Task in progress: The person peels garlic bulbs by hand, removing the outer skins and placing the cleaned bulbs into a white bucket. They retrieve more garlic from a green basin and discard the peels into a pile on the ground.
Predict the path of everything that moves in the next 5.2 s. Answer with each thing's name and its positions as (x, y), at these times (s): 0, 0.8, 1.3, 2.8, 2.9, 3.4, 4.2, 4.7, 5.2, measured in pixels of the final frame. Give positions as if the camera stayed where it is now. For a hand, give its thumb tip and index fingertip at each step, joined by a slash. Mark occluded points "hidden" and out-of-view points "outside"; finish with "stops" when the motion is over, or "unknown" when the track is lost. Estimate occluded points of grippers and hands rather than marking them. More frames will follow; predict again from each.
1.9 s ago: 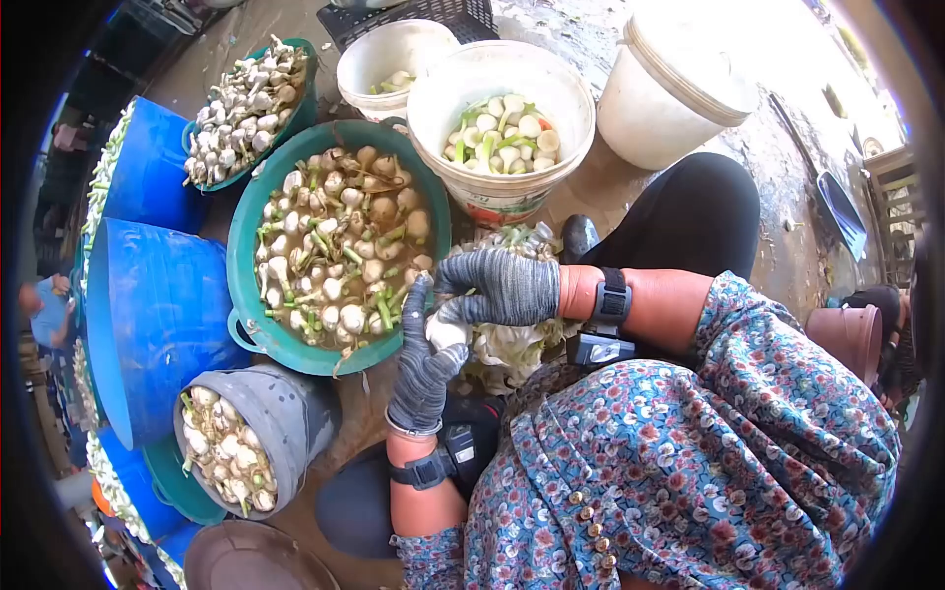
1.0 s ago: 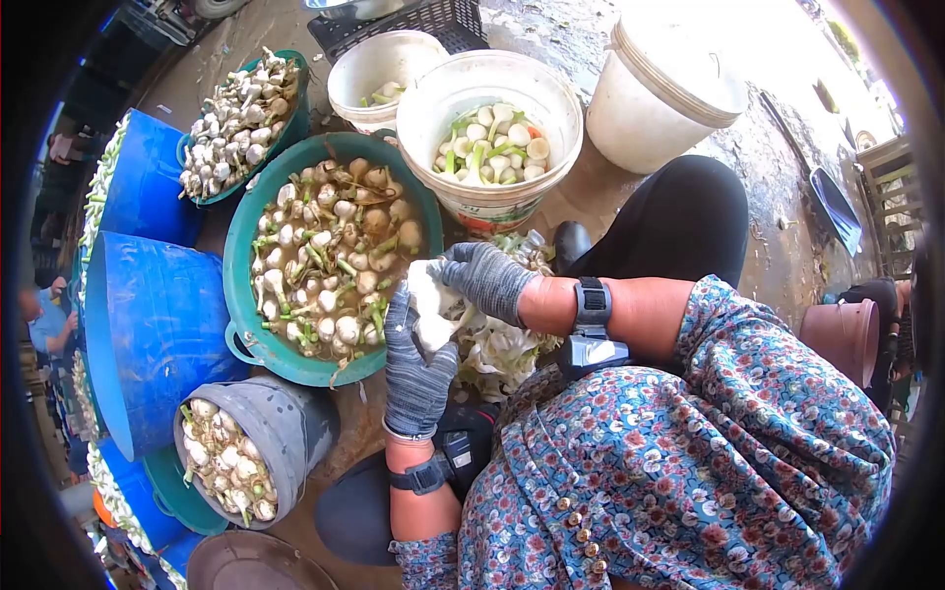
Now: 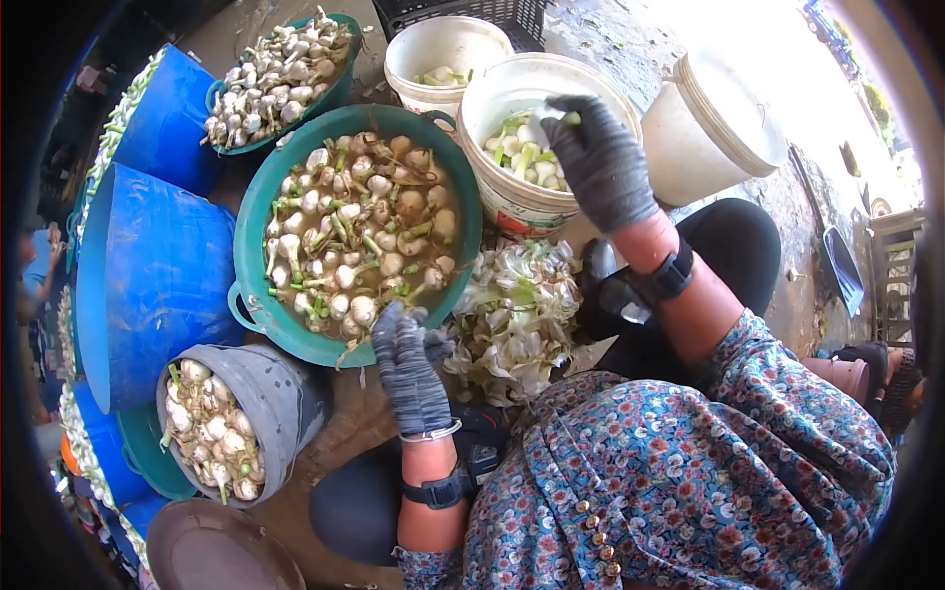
white garlic bulb with green stem: hidden (420, 256) (456, 290) (453, 308) (448, 313) (473, 331) (472, 318) (420, 323) (457, 308)
left hand: (413, 318)/(405, 300) (413, 310)/(385, 293) (451, 305)/(431, 275) (447, 321)/(438, 286) (439, 326)/(432, 282) (479, 336)/(459, 286) (485, 331)/(463, 283) (430, 327)/(405, 291) (406, 306)/(415, 288)
right hand: (548, 126)/(554, 109) (404, 257)/(429, 275) (477, 261)/(487, 267) (505, 240)/(512, 247) (514, 229)/(515, 219) (497, 327)/(495, 307) (476, 282)/(483, 273) (505, 304)/(513, 293) (486, 322)/(482, 329)

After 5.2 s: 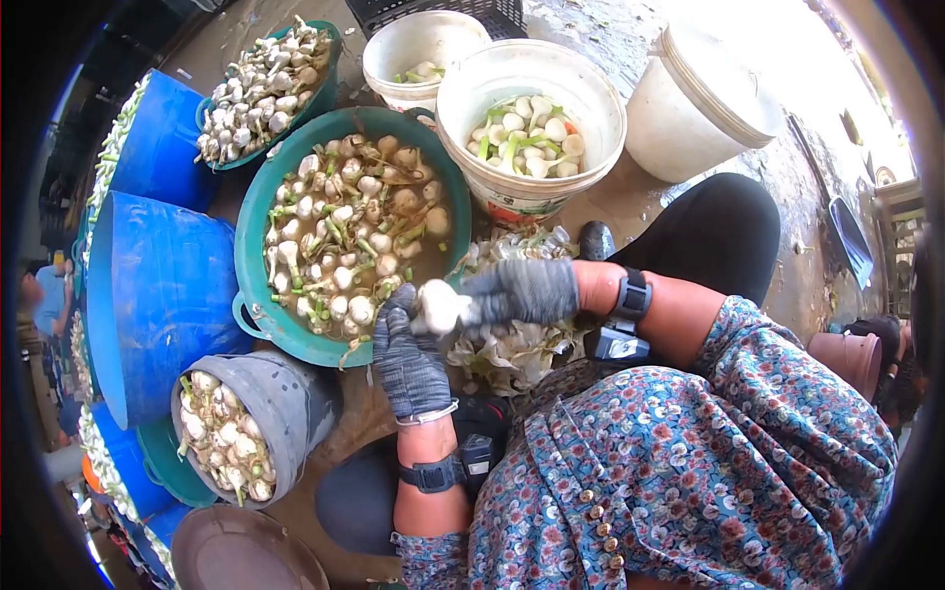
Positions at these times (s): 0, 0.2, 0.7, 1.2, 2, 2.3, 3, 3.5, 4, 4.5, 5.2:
white garlic bulb with green stem: (439, 305) (510, 96) hidden hidden hidden hidden hidden hidden hidden hidden hidden
large white garlic bulb: (437, 221) (437, 221) (437, 221) (431, 212) (406, 291) (408, 291) (414, 294) (402, 303) (429, 313) (443, 322) (455, 320)
left hand: (391, 306)/(400, 288) (334, 330)/(339, 312) (324, 345)/(330, 331) (340, 332)/(343, 315) (403, 308)/(385, 293) (415, 306)/(389, 291) (429, 308)/(391, 293) (389, 329)/(393, 289) (439, 327)/(424, 287) (457, 323)/(448, 296) (476, 330)/(449, 288)
right hand: (466, 317)/(466, 324) (512, 109)/(473, 133) (380, 248)/(406, 254) (401, 245)/(411, 239) (409, 308)/(384, 275) (424, 264)/(426, 254) (446, 273)/(455, 264) (469, 229)/(464, 212) (462, 304)/(462, 284) (464, 314)/(463, 299) (466, 267)/(472, 264)

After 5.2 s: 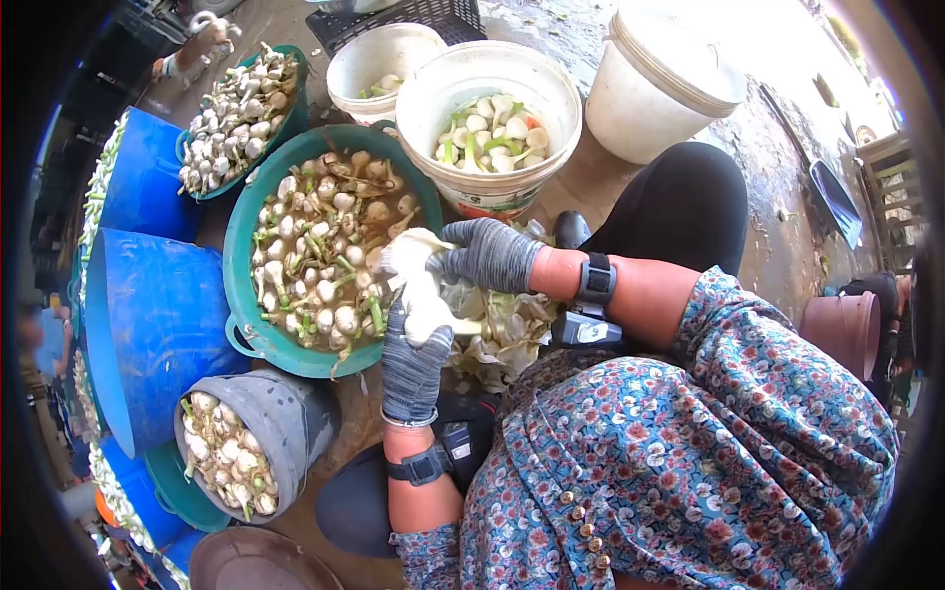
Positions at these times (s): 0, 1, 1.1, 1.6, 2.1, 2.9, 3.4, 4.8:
large white garlic bulb: (427, 319) (422, 293) (431, 294) (427, 249) (452, 211) hidden hidden hidden
small white garlic bulb: hidden hidden hidden hidden hidden hidden (377, 271) (405, 285)
left hand: (444, 325)/(417, 288) (439, 299)/(407, 266) (423, 291)/(423, 278) (366, 296)/(367, 293) (439, 281)/(440, 284) (442, 322)/(433, 308) (368, 304)/(374, 295) (403, 297)/(385, 279)
right hand: (429, 266)/(437, 263) (459, 313)/(465, 290) (461, 315)/(465, 291) (456, 271)/(459, 281) (490, 215)/(497, 252) (381, 240)/(380, 223) (383, 301)/(361, 266) (427, 279)/(425, 267)

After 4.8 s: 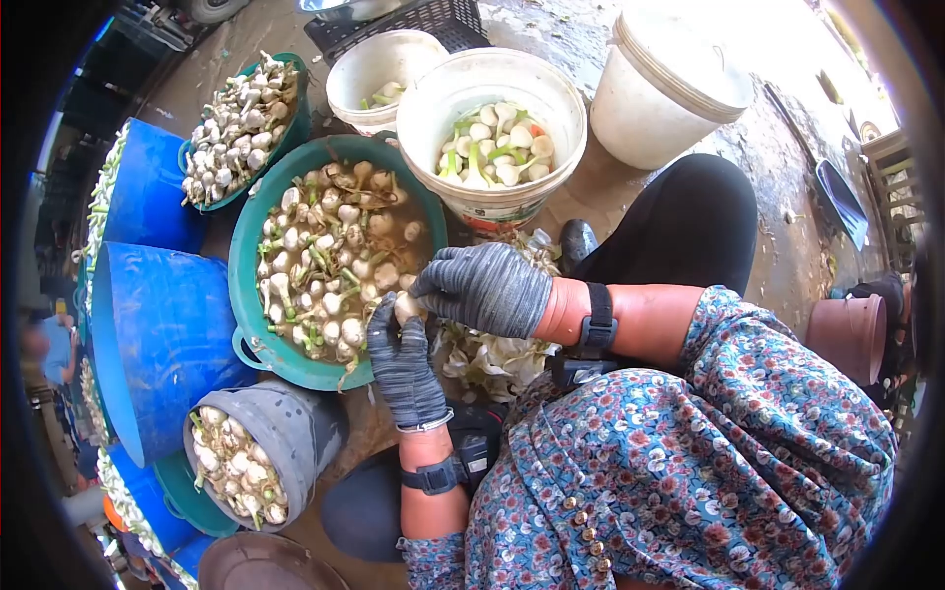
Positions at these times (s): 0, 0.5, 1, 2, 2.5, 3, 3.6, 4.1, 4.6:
small white garlic bulb: (409, 307) (410, 304) (428, 311) (425, 328) (442, 337) (456, 335) (440, 313) (420, 315) hidden
left hand: (407, 318)/(389, 298) (418, 314)/(394, 291) (430, 323)/(413, 295) (424, 334)/(410, 302) (447, 343)/(426, 301) (459, 343)/(439, 296) (445, 323)/(432, 299) (424, 323)/(408, 290) (343, 341)/(328, 327)
right hand: (432, 302)/(429, 289) (436, 296)/(437, 284) (443, 272)/(450, 269) (451, 310)/(440, 304) (466, 319)/(463, 305) (463, 325)/(462, 309) (443, 295)/(449, 288) (449, 328)/(455, 326) (411, 183)/(410, 203)

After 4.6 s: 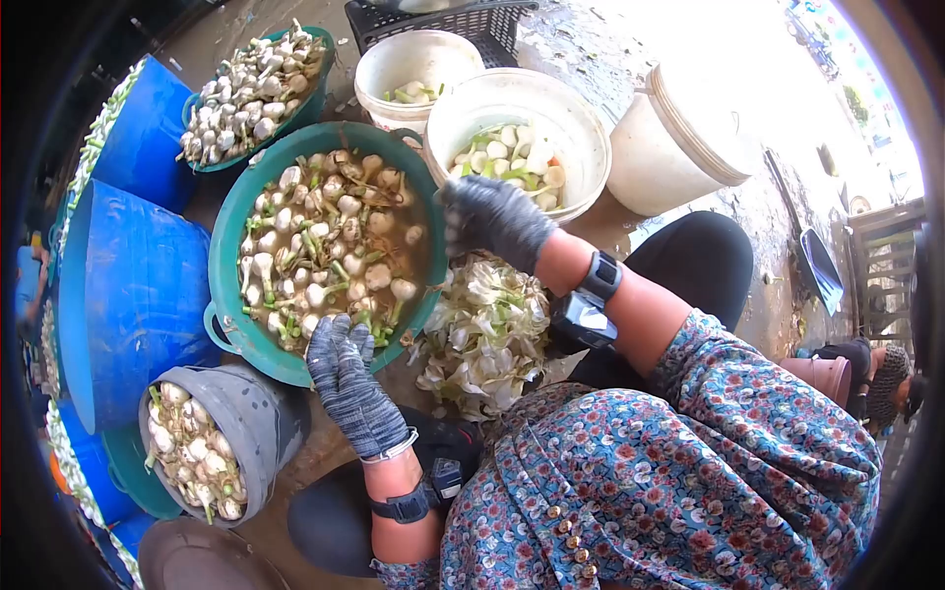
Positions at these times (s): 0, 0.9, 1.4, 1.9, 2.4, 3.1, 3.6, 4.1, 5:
white garlic bulb with green stem: hidden (403, 313) (419, 310) (414, 327) (433, 335) (436, 339) (359, 341) (414, 356) hidden
left hand: (343, 339)/(326, 321) (398, 319)/(394, 306) (424, 323)/(395, 305) (410, 347)/(405, 315) (443, 342)/(430, 301) (447, 353)/(426, 295) (329, 338)/(357, 308) (380, 330)/(399, 323) (360, 334)/(388, 334)
right hand: (448, 188)/(439, 208) (414, 346)/(382, 284) (461, 309)/(462, 296) (472, 266)/(474, 273) (467, 322)/(468, 305) (457, 318)/(455, 310) (480, 385)/(473, 373) (442, 345)/(433, 332) (403, 255)/(407, 236)

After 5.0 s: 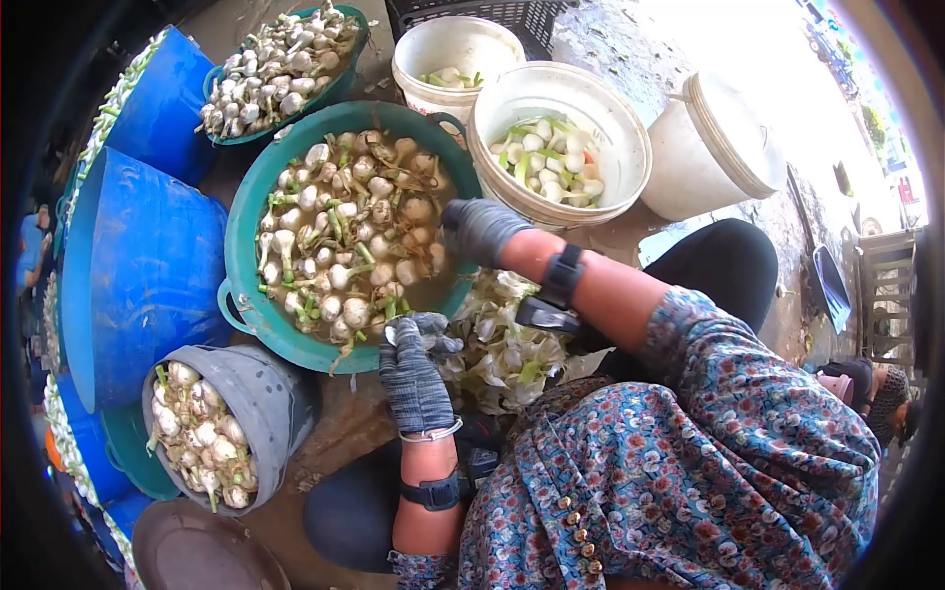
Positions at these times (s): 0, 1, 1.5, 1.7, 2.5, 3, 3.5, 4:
plump white garlic bulb: hidden (443, 296) (463, 303) (457, 306) (460, 322) (479, 338) (486, 338) (489, 342)
left hand: (400, 319)/(429, 321) (445, 308)/(427, 289) (466, 319)/(442, 291) (461, 320)/(436, 291) (452, 336)/(438, 290) (498, 348)/(465, 290) (525, 356)/(475, 291) (507, 361)/(480, 291)
right hand: (443, 240)/(447, 222) (480, 309)/(464, 269) (504, 298)/(510, 288) (500, 300)/(503, 291) (529, 239)/(531, 238) (511, 332)/(513, 315) (512, 317)/(501, 301) (503, 313)/(499, 298)

